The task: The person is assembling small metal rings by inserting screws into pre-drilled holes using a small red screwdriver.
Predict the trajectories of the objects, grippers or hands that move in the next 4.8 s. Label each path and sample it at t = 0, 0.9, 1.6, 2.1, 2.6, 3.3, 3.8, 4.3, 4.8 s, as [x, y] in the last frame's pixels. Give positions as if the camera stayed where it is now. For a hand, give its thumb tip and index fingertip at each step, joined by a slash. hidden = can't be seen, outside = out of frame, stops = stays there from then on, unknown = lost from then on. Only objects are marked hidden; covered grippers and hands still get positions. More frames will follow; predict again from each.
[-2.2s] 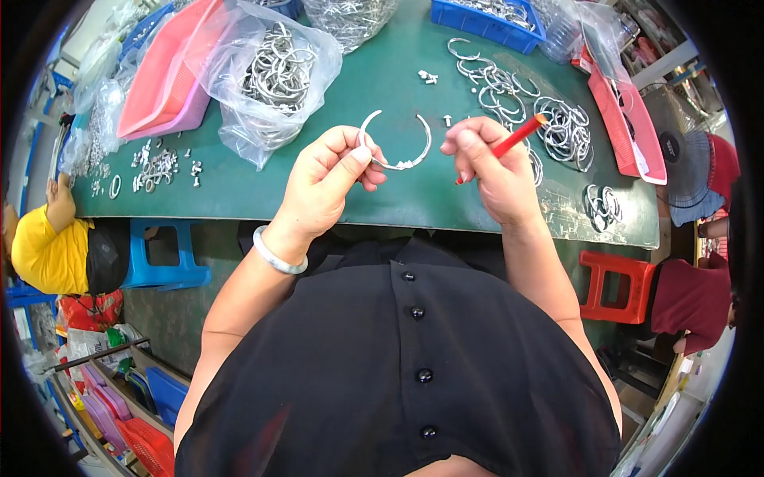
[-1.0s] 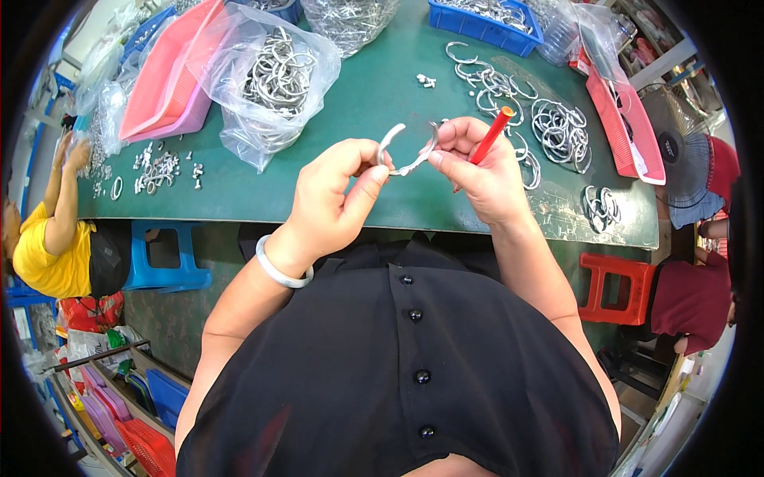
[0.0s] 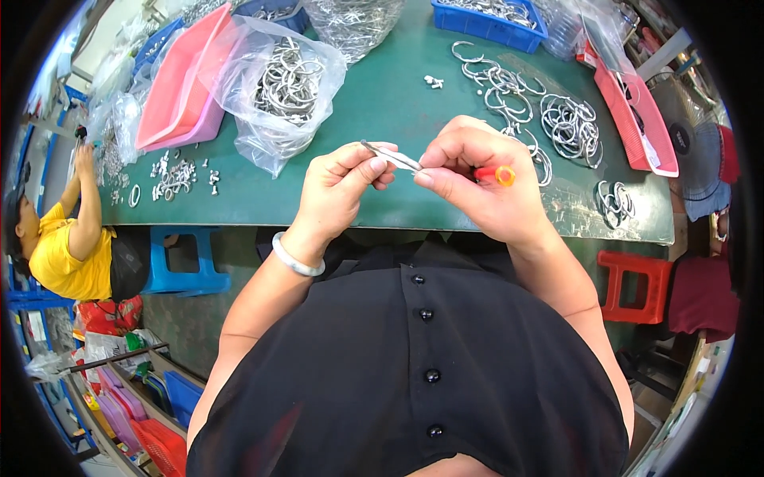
red pen-like tool: [489, 175] [489, 125] [543, 100] [606, 110] [526, 84] [511, 102] [490, 121] [500, 117] [496, 123]
open silver bangle with knot: [394, 157] [420, 158] [491, 115] hidden hidden hidden hidden hidden hidden
open silver bangle: hidden hidden hidden hidden hidden [444, 102] [424, 122] [422, 131] [424, 136]
left hand: [382, 161]/[392, 157] [387, 150]/[397, 159] [410, 154]/[423, 157] [398, 166]/[408, 169] [387, 180]/[396, 180] [403, 98]/[426, 93] [390, 116]/[406, 112] [385, 116]/[399, 119] [390, 117]/[404, 122]
right hand: [424, 178]/[433, 171] [456, 123]/[446, 138] [521, 113]/[520, 120] [596, 117]/[602, 126] [533, 93]/[529, 87] [476, 93]/[457, 91] [456, 115]/[438, 112] [467, 106]/[448, 111] [462, 117]/[449, 124]

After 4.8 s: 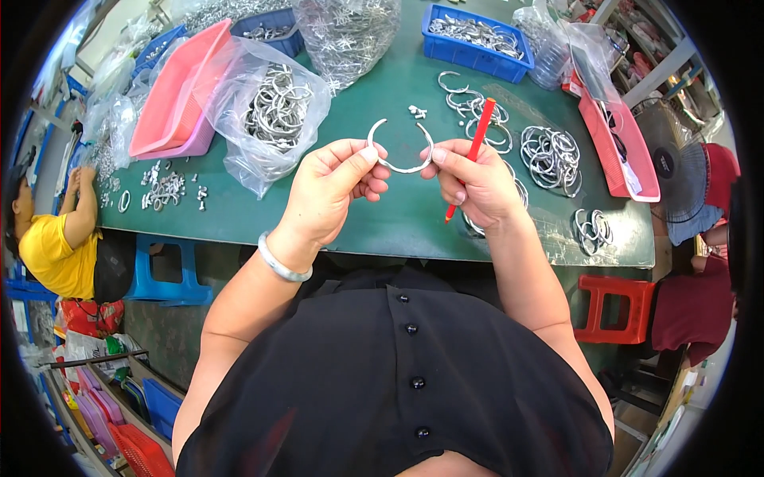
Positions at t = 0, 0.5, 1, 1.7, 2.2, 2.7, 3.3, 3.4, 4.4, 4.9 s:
red pen-like tool: [472, 156] [474, 158] [499, 170] [476, 211] [484, 152] [477, 163] [524, 188] [532, 191] [517, 184] [504, 173]
open silver bangle: [401, 168] [413, 169] [415, 164] [389, 168] [408, 175] [352, 174] [334, 171] [332, 169] hidden hidden
left hand: [370, 149]/[383, 154] [384, 171]/[389, 161] [377, 174]/[390, 150] [379, 168]/[395, 173] [378, 166]/[392, 173] [373, 156]/[379, 173] [361, 149]/[360, 173] [357, 148]/[357, 170] [316, 121]/[305, 122] [406, 196]/[400, 189]
right hand: [438, 151]/[427, 156] [438, 157]/[426, 153] [447, 164]/[441, 150] [421, 190]/[415, 175] [441, 148]/[437, 157] [429, 170]/[423, 172] [496, 180]/[493, 183] [507, 183]/[506, 188] [514, 190]/[516, 182] [508, 171]/[502, 161]

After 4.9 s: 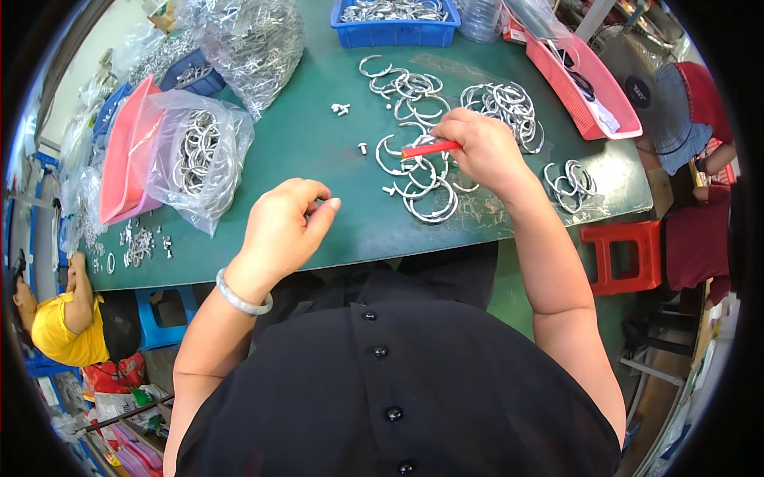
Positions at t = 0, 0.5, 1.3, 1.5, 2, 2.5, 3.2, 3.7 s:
red pen-like tool: [444, 147] [444, 113] [441, 165] [437, 180] [453, 132] [394, 218] [400, 162] [389, 164]
left hand: [331, 204]/[324, 198] [343, 206]/[335, 199] [335, 223]/[330, 218] [336, 227]/[331, 222] [334, 232]/[329, 227] [298, 187]/[318, 199] [291, 189]/[302, 195] [291, 190]/[304, 190]
right hand: [448, 144]/[439, 135] [436, 127]/[441, 124] [442, 180]/[443, 169] [437, 188]/[436, 176] [438, 150]/[439, 145] [379, 194]/[363, 188] [361, 176]/[355, 177] [352, 182]/[348, 181]

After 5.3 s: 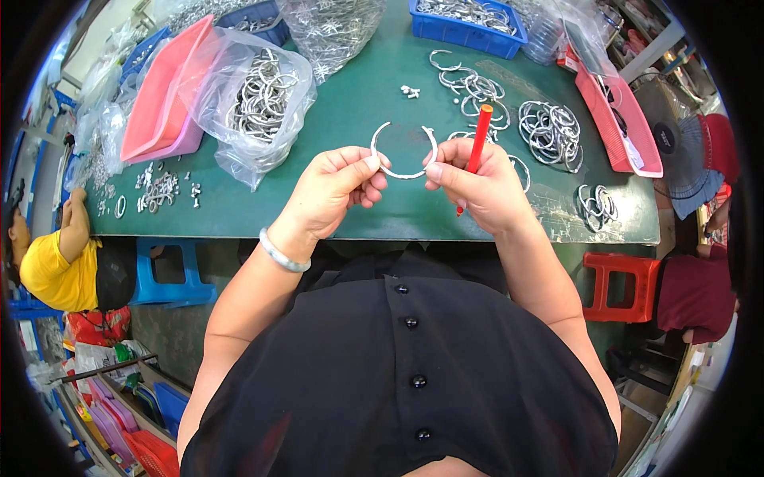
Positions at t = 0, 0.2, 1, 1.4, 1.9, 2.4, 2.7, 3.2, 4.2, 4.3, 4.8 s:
red pen-like tool: [475, 155] [470, 158] [454, 174] [473, 170] [490, 160] [482, 163] [537, 128] [500, 142] [471, 145] [514, 131] [477, 165]
open silver bangle: [403, 175] [401, 179] [397, 174] [406, 168] [445, 166] [443, 166] [282, 73] hidden hidden hidden hidden
open silver bangle: hidden hidden hidden hidden hidden hidden hidden hidden [421, 197] [421, 181] [415, 169]
left hand: [374, 157]/[385, 165] [375, 161]/[389, 167] [383, 167]/[400, 173] [380, 161]/[393, 161] [412, 180]/[418, 165] [415, 182]/[417, 172] [288, 104]/[280, 99] [235, 104]/[232, 98] [414, 162]/[416, 170] [402, 150]/[406, 158] [391, 147]/[400, 153]
right hand: [433, 170]/[430, 167] [424, 177]/[425, 173] [416, 179]/[411, 177] [436, 172]/[434, 165] [450, 166]/[440, 154] [447, 169]/[437, 159] [514, 135]/[510, 131] [494, 153]/[501, 153] [472, 150]/[470, 133] [485, 143]/[483, 136] [441, 173]/[435, 171]

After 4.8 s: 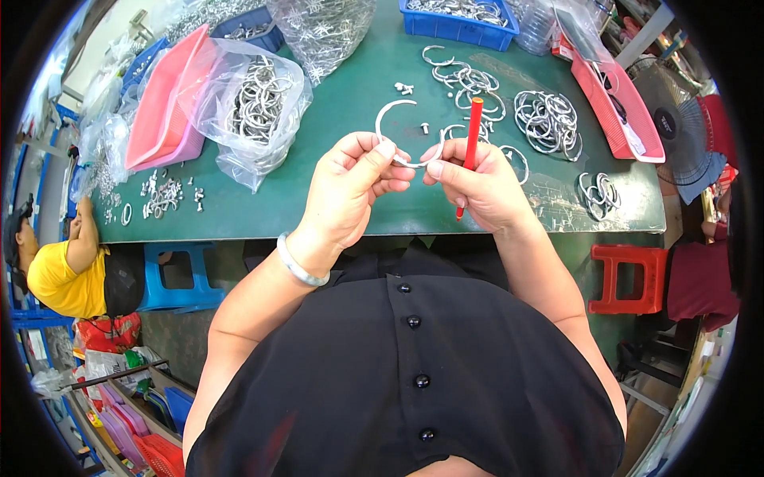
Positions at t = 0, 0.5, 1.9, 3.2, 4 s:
red pen-like tool: [470, 155] [471, 146] [457, 141] [518, 133] [502, 117]
left hand: [382, 142]/[392, 148] [373, 145]/[394, 141] [381, 148]/[396, 151] [232, 107]/[229, 100] [303, 139]/[302, 126]
right hand: [434, 165]/[429, 163] [432, 172]/[435, 171] [425, 160]/[428, 159] [508, 141]/[509, 136] [503, 133]/[505, 132]

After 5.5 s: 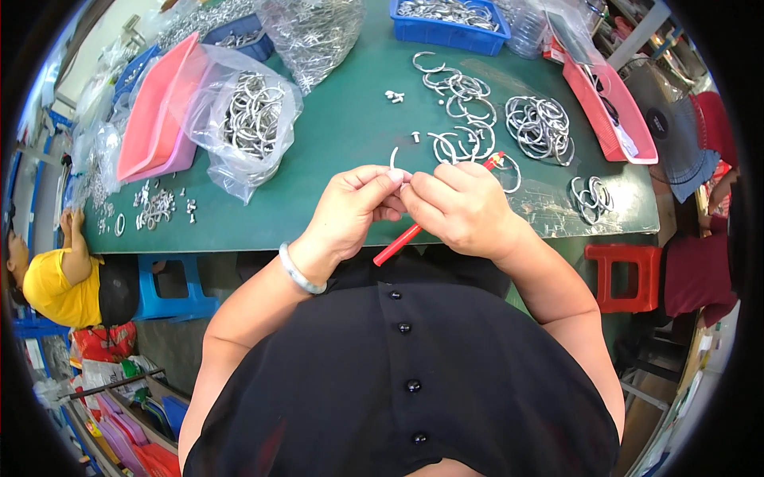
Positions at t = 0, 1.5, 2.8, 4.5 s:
red pen-like tool: [432, 215] [454, 172] [466, 164] [467, 176]
open silver bangle: [396, 165] [385, 187] [414, 169] hidden
left hand: [391, 170]/[407, 178] [355, 162]/[373, 164] [382, 180]/[387, 162] unknown
right hand: [422, 210]/[416, 191] [411, 178]/[411, 173] [426, 176]/[420, 166] [439, 169]/[441, 163]

